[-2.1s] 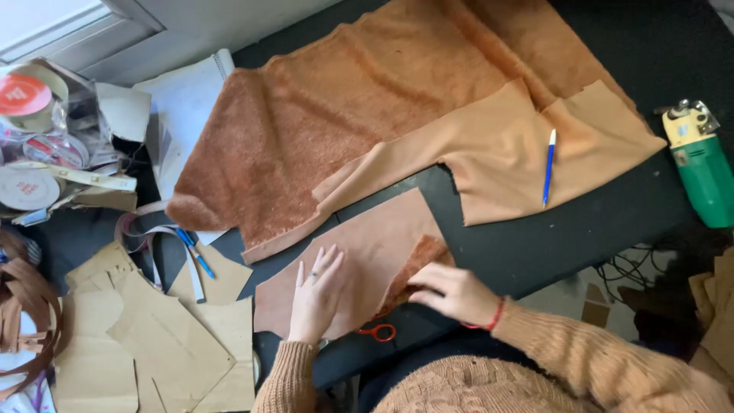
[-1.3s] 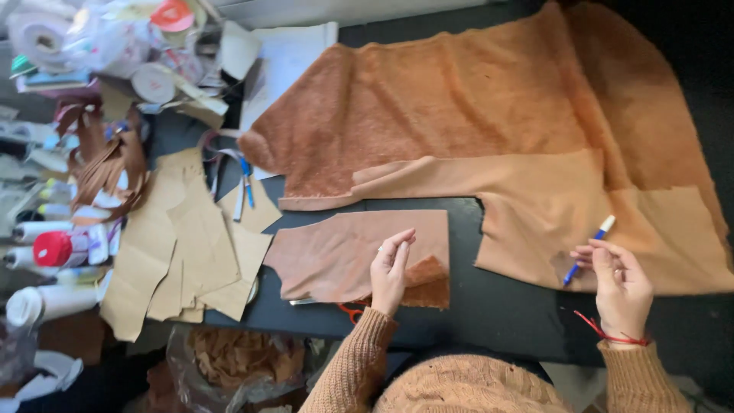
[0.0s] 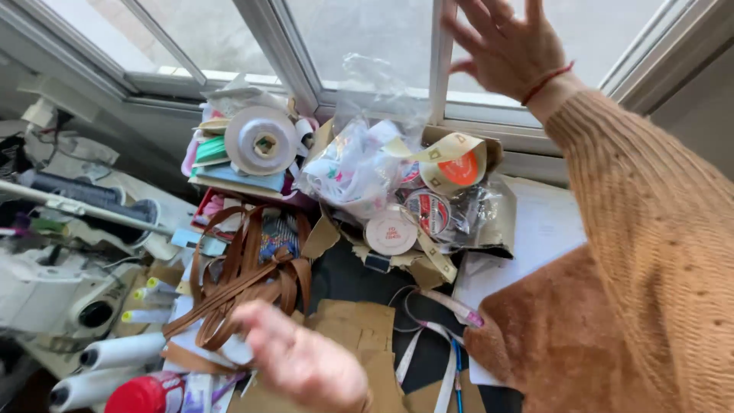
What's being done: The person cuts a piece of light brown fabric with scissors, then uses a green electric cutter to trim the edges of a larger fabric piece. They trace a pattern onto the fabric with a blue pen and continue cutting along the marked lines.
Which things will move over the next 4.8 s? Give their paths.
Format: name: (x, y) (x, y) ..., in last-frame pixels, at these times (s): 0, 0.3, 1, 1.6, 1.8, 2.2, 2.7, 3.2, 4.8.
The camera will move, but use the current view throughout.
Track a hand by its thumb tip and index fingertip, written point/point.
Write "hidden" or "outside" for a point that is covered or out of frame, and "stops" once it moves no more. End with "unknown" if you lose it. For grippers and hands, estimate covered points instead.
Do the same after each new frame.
left hand: (324, 344)/(271, 309) (304, 375)/(247, 338) outside outside outside outside outside outside outside

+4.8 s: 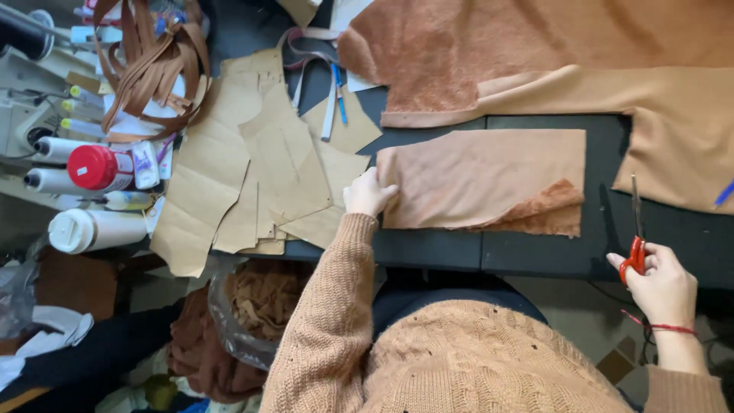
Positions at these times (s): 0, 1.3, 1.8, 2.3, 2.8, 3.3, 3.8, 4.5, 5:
small light brown fabric panel: (482, 180) (454, 200) (454, 200) (454, 200) (454, 200) (454, 200) (454, 200) (454, 200) (424, 188)
red-handled scissors: (638, 239) (604, 240) stops
green electric cutter: hidden outside outside (633, 240) (630, 202) (639, 171) (601, 197) outside hidden
large brown fleece-backed fabric: (585, 57) (612, 74) (609, 79) (606, 83) (603, 72) (601, 59) (570, 47) stops
narrow tan fabric strip: hidden (539, 105) (547, 110) (540, 113) (524, 118) (520, 136) (343, 316) hidden hidden
left hand: (394, 189)/(379, 183) (510, 120)/(482, 100) (521, 128)/(506, 122) (517, 123)/(502, 95) (499, 129)/(485, 99) (489, 153)/(482, 126) (309, 342)/(302, 325) (377, 238)/(374, 233) (417, 195)/(397, 175)
right hand: (615, 262)/(644, 256) outside outside (612, 248)/(611, 241) (595, 215)/(615, 191) (629, 178)/(622, 170) (596, 196)/(577, 194) (723, 224)/(698, 223) unknown

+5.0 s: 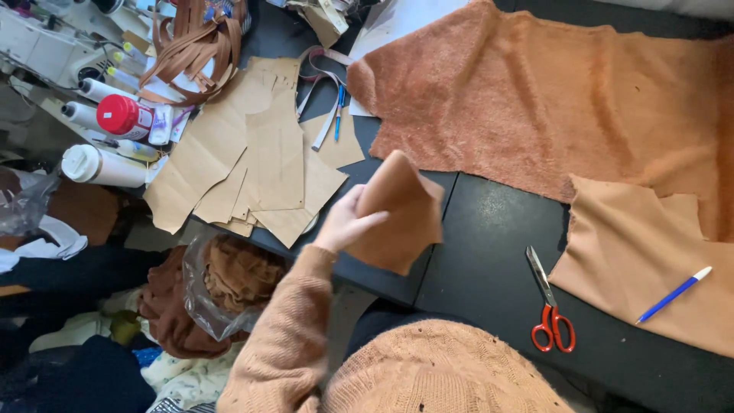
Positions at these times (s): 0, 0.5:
small light brown fabric panel: (399, 213) (285, 184)
left hand: (390, 218)/(379, 195) (296, 180)/(279, 147)

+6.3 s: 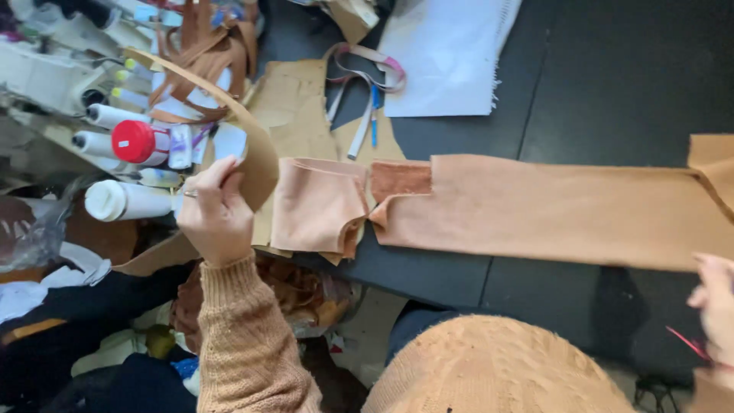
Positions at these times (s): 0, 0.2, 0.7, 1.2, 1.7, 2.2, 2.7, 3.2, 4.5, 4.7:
large brown fleece-backed fabric: (608, 212) (608, 212) (608, 212) (608, 212) (608, 212) outside outside outside (654, 249) (654, 249)
blue pen with white cap: hidden (645, 248) (731, 254) (717, 243) (715, 258) outside outside outside (726, 255) (725, 256)
long brown paper pattern: (235, 126) (430, 209) (586, 229) (584, 223) (569, 226) (571, 228) (562, 229) stops
left hand: (238, 168)/(229, 158) (442, 179)/(468, 164) (510, 231)/(524, 225) (453, 248)/(442, 248) (454, 246)/(443, 249) (456, 245)/(444, 232) (566, 281)/(591, 260) (572, 275)/(596, 262) (578, 275)/(601, 259) (576, 275)/(604, 259)
right hand: (715, 264)/(693, 259) (637, 231)/(605, 228) (690, 259)/(704, 251) (686, 252)/(695, 238) (678, 262)/(702, 261) outside outside outside (684, 259)/(697, 257) (681, 258)/(694, 257)

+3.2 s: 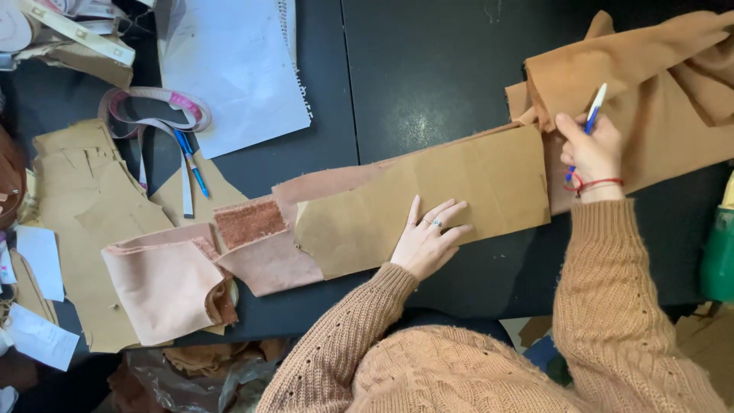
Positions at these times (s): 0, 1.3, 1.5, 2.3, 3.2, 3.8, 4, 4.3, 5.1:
large brown fleece-backed fabric: (562, 126) (561, 158) stops
blue pen with white cap: (587, 128) (575, 161) (574, 162) (566, 159) (575, 168) (350, 239) (320, 252) (312, 263) (308, 219)
left hand: (453, 247)/(466, 227) (458, 245)/(469, 222) (457, 244)/(471, 222) (464, 248)/(470, 210) (392, 269)/(381, 240) (402, 264)/(391, 244) (406, 262)/(404, 250) (389, 272)/(390, 259) (397, 266)/(384, 255)
right hand: (565, 117)/(579, 124) (544, 179)/(554, 172) (542, 178)/(552, 173) (535, 175)/(544, 171) (546, 160)/(549, 153) (334, 248)/(335, 254) (316, 274)/(312, 271) (310, 281)/(309, 275) (294, 237)/(293, 235)

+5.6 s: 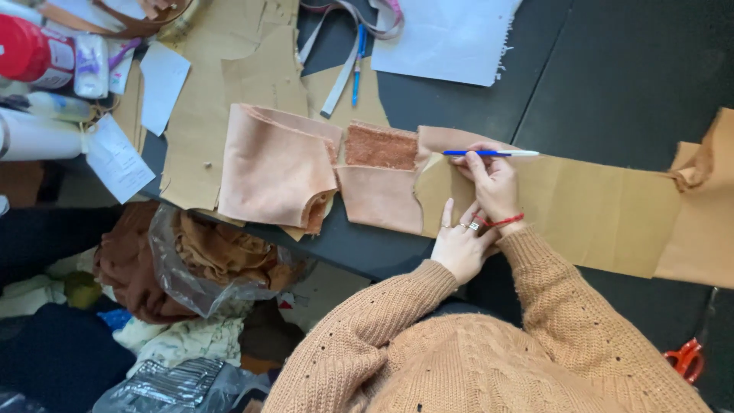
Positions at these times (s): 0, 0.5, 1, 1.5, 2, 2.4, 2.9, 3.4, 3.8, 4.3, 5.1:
green electric cutter: hidden hidden outside outside outside outside outside outside outside outside (660, 368)
blue pen with white cap: (490, 153) (602, 165) (723, 255) (700, 336) (711, 349) (729, 343) stops
long brown paper pattern: (550, 211) (550, 211) (550, 211) (550, 211) (599, 234) (653, 375) outside hidden hidden hidden hidden
left hand: (498, 247)/(498, 231) (500, 249)/(519, 220) (613, 260)/(655, 231) (635, 278)/(687, 224) (672, 300)/(704, 284) outside outside outside (722, 273)/(725, 264) (679, 258)/(690, 256) (611, 315)/(645, 303)
right hand: (472, 154)/(471, 148) (583, 162)/(581, 159) (720, 241)/(721, 237) (687, 322)/(693, 314) (703, 349)/(714, 350) outside outside outside outside outside/(708, 401) (623, 363)/(643, 351)

